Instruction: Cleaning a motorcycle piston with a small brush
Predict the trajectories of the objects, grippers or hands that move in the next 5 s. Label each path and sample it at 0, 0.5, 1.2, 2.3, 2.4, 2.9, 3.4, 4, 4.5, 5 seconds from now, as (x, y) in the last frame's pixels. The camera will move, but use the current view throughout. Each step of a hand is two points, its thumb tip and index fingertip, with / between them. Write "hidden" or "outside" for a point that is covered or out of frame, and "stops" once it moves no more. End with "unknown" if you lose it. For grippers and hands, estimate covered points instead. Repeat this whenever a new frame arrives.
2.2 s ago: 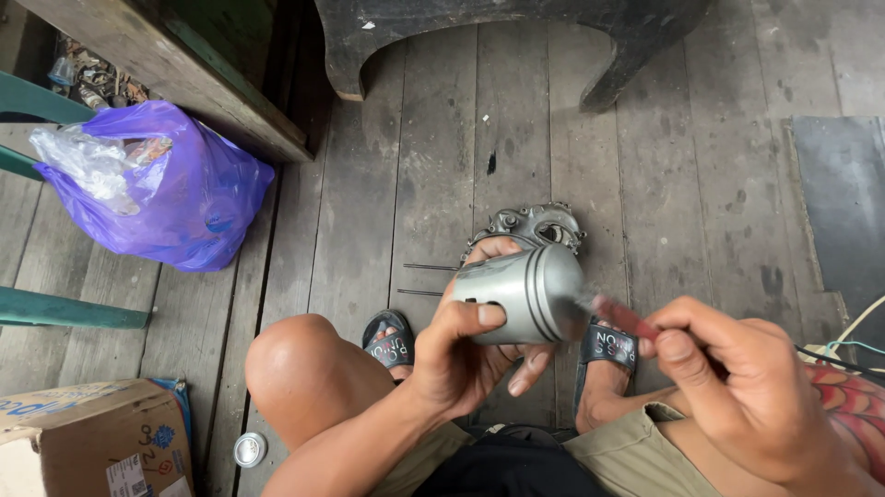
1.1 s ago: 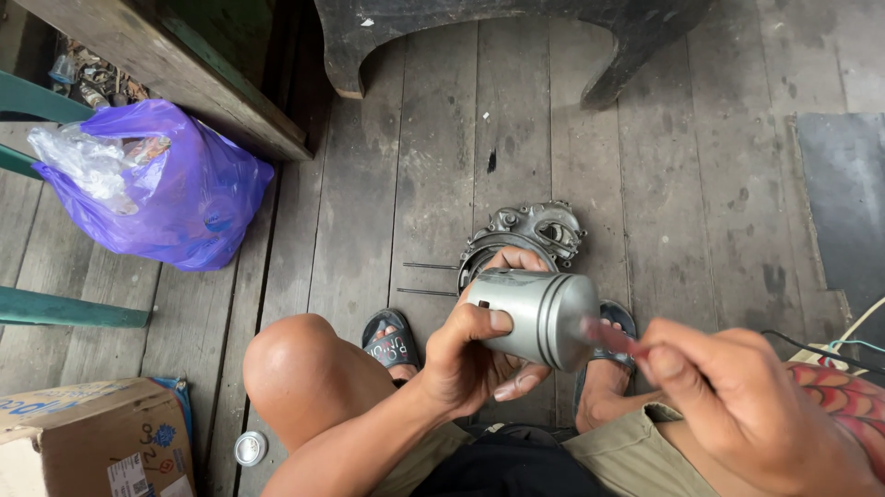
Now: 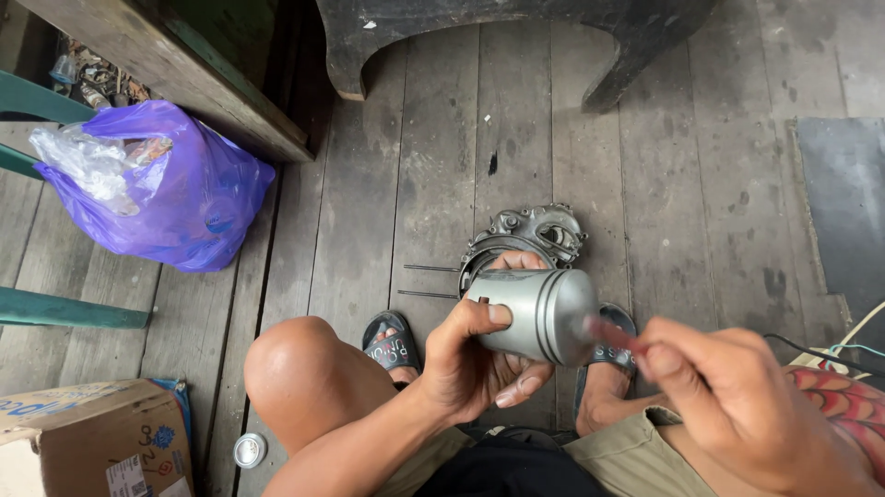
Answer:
silver motorcycle piston: (532, 313) (537, 316) (630, 399) (578, 458) (589, 477) (627, 474) outside outside outside (583, 491)
small red brush: (647, 349) (655, 320) (745, 390) (779, 491) (767, 494) outside (797, 494) outside outside outside
left hand: (504, 315)/(535, 277) (509, 318)/(539, 281) (612, 425)/(642, 340) (537, 469)/(632, 432) (560, 495)/(648, 453) (601, 417)/(690, 431) outside/(634, 404) outside/(611, 431) outside/(553, 475) outside/(566, 427)
right hand: (651, 356)/(663, 389) (664, 326)/(682, 368) (746, 416)/(692, 347) outside/(787, 456) outside/(774, 457) outside outside/(798, 464) outside/(766, 481) outside/(774, 477) (762, 495)/(781, 477)

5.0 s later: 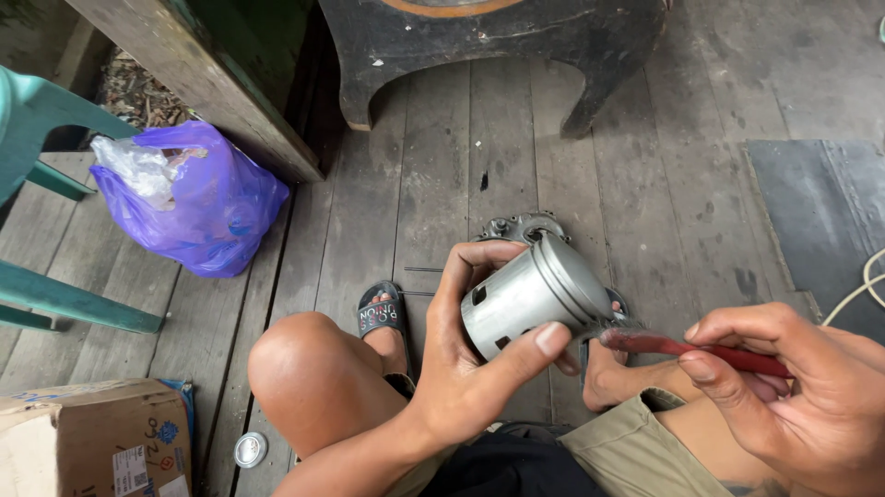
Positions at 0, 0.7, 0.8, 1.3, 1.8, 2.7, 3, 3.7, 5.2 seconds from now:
silver motorcycle piston: (532, 298) (547, 332) (530, 324) (569, 345) (536, 341) (556, 315) (567, 308) (574, 324) (562, 324)
small red brush: (697, 352) (691, 349) (685, 351) (688, 353) (677, 355) (669, 352) (670, 341) (683, 361) (678, 355)
left hand: (561, 330)/(522, 265) (582, 353)/(528, 314) (564, 361)/(493, 293) (607, 373)/(552, 327) (572, 367)/(477, 325) (563, 348)/(527, 285) (531, 305)/(554, 295) (600, 370)/(550, 271) (592, 362)/(531, 278)
right hand: (689, 348)/(702, 334) (689, 350)/(699, 328) (682, 353)/(689, 333) (683, 353)/(691, 331) (674, 361)/(677, 339) (665, 362)/(671, 343) (662, 348)/(666, 334) (684, 364)/(662, 281) (674, 359)/(639, 282)

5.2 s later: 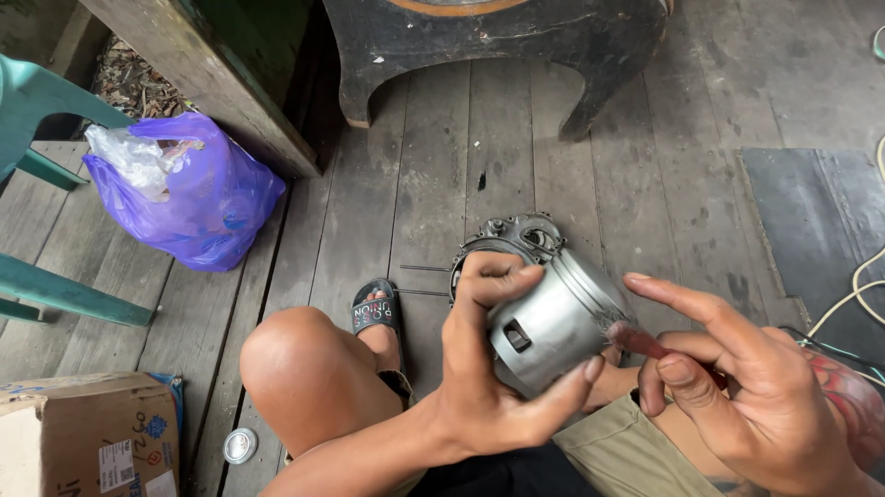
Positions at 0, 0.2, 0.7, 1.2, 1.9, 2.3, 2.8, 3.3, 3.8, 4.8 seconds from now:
silver motorcycle piston: (559, 322) (571, 328) (518, 291) (557, 312) (546, 283) (555, 298) (553, 292) (557, 293) (559, 295) (568, 315)
small red brush: (672, 356) (679, 356) (648, 348) (671, 344) (660, 332) (676, 316) (659, 331) (688, 321) (678, 346) (694, 332)
left hand: (587, 361)/(529, 276) (598, 366)/(559, 311) (526, 328)/(494, 255) (588, 344)/(539, 289) (519, 286)/(533, 263) (515, 288)/(585, 281) (517, 294)/(569, 274) (519, 306)/(547, 265) (554, 341)/(523, 244) (575, 332)/(549, 270)
right hand: (668, 359)/(635, 283) (678, 353)/(644, 277) (647, 353)/(618, 277) (673, 345)/(636, 268) (653, 335)/(633, 278) (680, 324)/(677, 315) (664, 338)/(662, 338) (685, 328)/(680, 329) (673, 346)/(661, 344) (699, 341)/(687, 348)

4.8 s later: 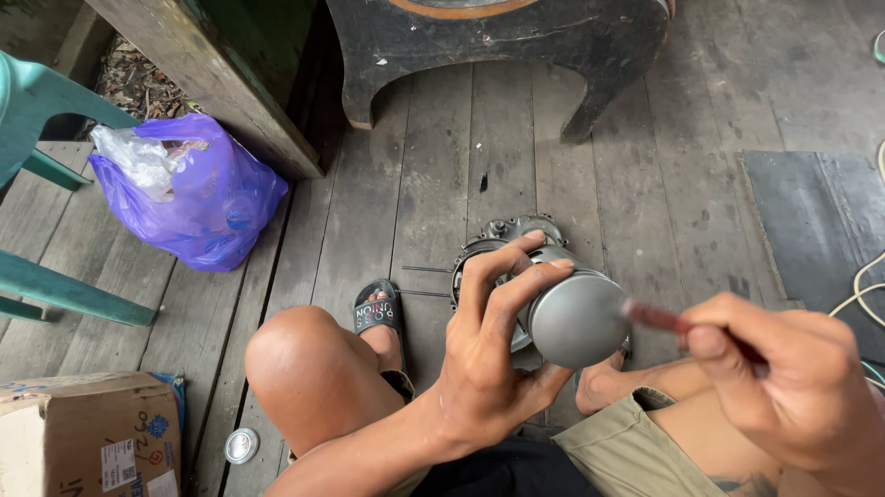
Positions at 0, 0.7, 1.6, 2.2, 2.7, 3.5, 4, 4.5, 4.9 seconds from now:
silver motorcycle piston: (570, 312) (578, 305) (582, 311) (579, 307) (566, 299) (562, 299) (587, 312) (579, 299) (579, 296)
small red brush: (694, 330) (665, 360) (683, 319) (655, 355) outside (869, 420) (838, 364) (646, 301) (640, 346)
left hand: (577, 329)/(552, 267) (584, 321)/(567, 256) (591, 331)/(574, 270) (596, 332)/(568, 262) (582, 326)/(544, 247) (589, 346)/(537, 250) (603, 350)/(564, 265) (597, 334)/(568, 250) (593, 331)/(567, 251)
right hand: (700, 339)/(688, 346) (669, 372)/(659, 380) (686, 329)/(695, 348) (674, 351)/(669, 376) outside (723, 398)/(732, 343) (755, 355)/(745, 314) (649, 306)/(668, 298) (642, 345)/(647, 331)

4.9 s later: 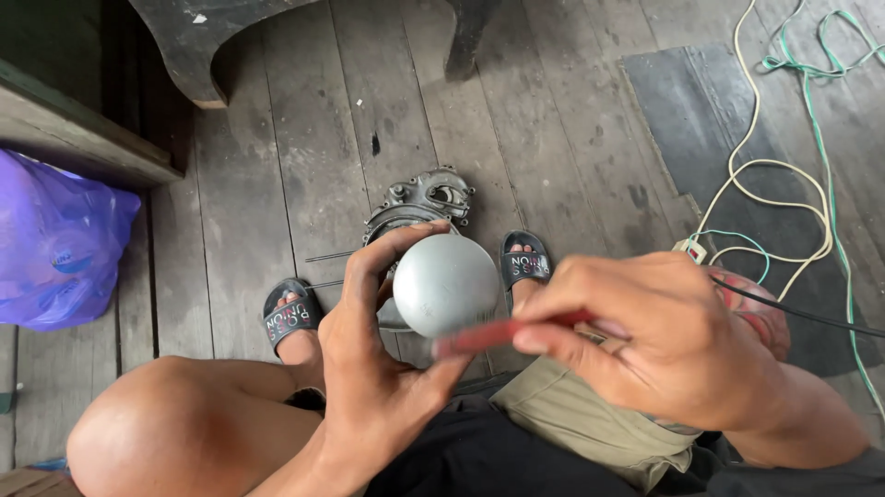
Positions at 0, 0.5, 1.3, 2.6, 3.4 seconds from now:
silver motorcycle piston: (447, 286) (452, 278) (463, 301) (457, 288) (462, 290)
small red brush: (520, 329) (536, 277) (562, 298) (561, 245) (525, 312)
left hand: (471, 321)/(422, 235) (469, 316)/(434, 232) (481, 340)/(436, 248) (481, 329)/(435, 240) (481, 331)/(446, 239)
right hand: (521, 329)/(526, 307) (526, 289)/(533, 274) (539, 305)/(539, 274) (538, 268)/(546, 249) (518, 315)/(515, 282)

